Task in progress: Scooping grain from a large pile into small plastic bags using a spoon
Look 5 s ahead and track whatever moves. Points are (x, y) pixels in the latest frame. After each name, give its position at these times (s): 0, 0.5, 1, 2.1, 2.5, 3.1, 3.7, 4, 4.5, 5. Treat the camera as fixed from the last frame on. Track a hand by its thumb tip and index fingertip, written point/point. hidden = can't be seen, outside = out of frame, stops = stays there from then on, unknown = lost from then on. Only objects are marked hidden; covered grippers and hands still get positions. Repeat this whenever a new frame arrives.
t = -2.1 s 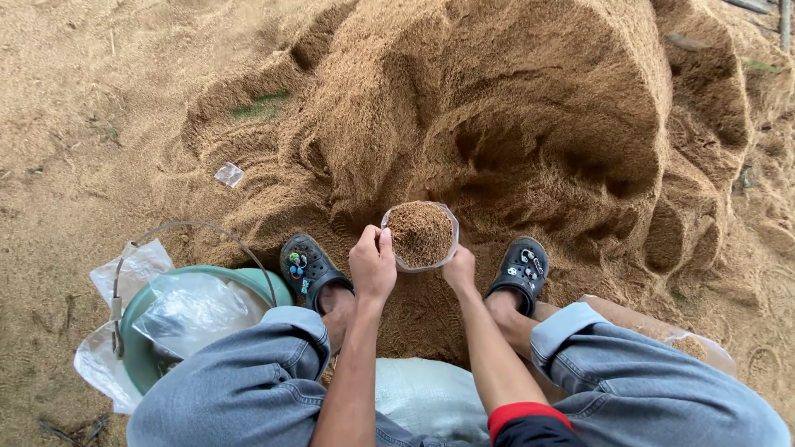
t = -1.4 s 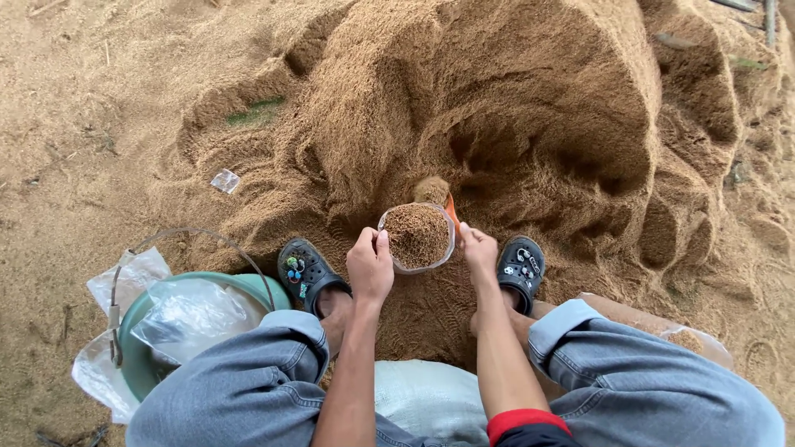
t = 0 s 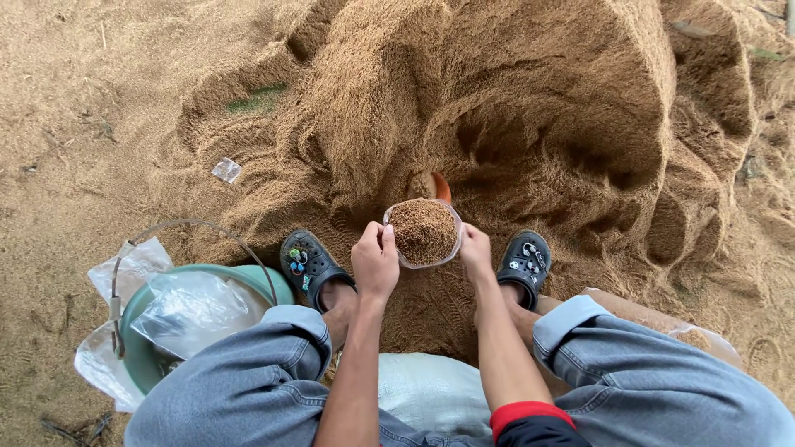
clear plastic bag of grain: (422, 233) (421, 236) (441, 257) (432, 259) (432, 260) (433, 258) (431, 253) (431, 251) (433, 256) (441, 256)
orange plastic spoon: (441, 195) (469, 208) (461, 231) (459, 250) (457, 248) (444, 252) (440, 262) (441, 264) (452, 235) (470, 229)
left hand: (387, 227)/(392, 242) (388, 227)/(391, 240) (409, 245)/(408, 257) (400, 254)/(400, 264) (405, 257)/(399, 263) (398, 253)/(401, 263) (392, 253)/(394, 261) (393, 253)/(394, 260) (407, 249)/(395, 262) (406, 247)/(410, 251)
right hand: (458, 228)/(450, 230) (502, 217)/(504, 229) (501, 242)/(498, 255) (485, 263)/(485, 277) (483, 261)/(483, 274) (467, 264)/(469, 276) (469, 274)/(473, 283) (471, 269)/(475, 287) (453, 257)/(465, 274) (471, 260)/(469, 281)

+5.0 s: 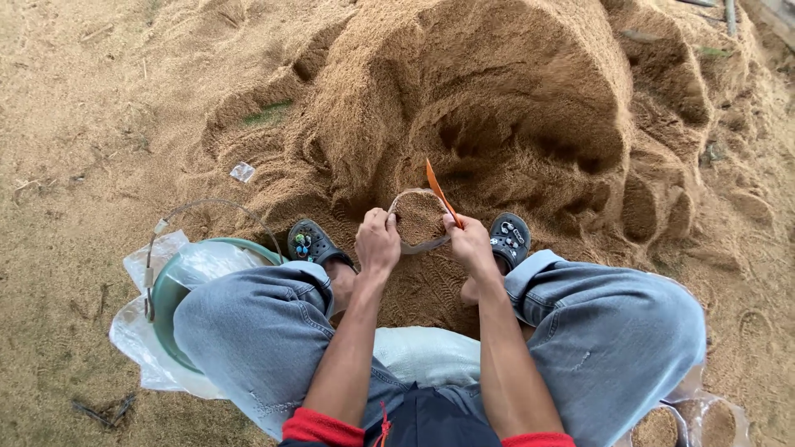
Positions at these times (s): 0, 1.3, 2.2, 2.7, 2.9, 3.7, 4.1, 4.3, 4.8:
clear plastic bag of grain: (419, 221) (742, 221) (789, 354) (727, 363) (712, 367) stops
orange plastic spoon: (441, 194) outside outside (778, 375) (729, 372) (720, 373) (728, 373) (721, 377) (707, 368)
left hand: (389, 215)/(394, 221) (707, 186)/(692, 186) (776, 323)/(755, 324) (712, 335)/(701, 331) (718, 339)/(701, 336) (711, 344)/(695, 337) (698, 343)/(713, 343) (706, 339)/(692, 336) (700, 358)/(690, 340)
right hand: (443, 220)/(443, 240) outside outside (739, 401)/(730, 406) (703, 399)/(691, 402) (698, 395)/(686, 400) (714, 400)/(703, 406) (701, 402)/(685, 404) (689, 394)/(677, 399)

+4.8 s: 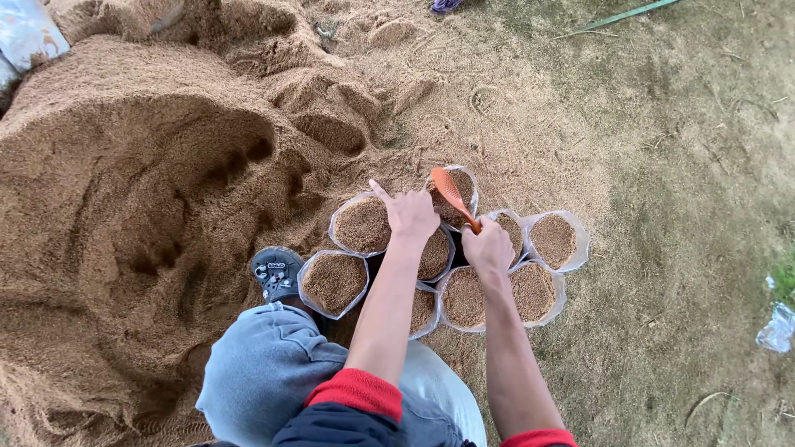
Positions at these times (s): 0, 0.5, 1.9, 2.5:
orange plastic spoon: (455, 199) (468, 183) (465, 190) (458, 179)
right hand: (464, 230)/(467, 237) (473, 207)/(484, 214) (468, 214)/(475, 222) (462, 207)/(472, 212)

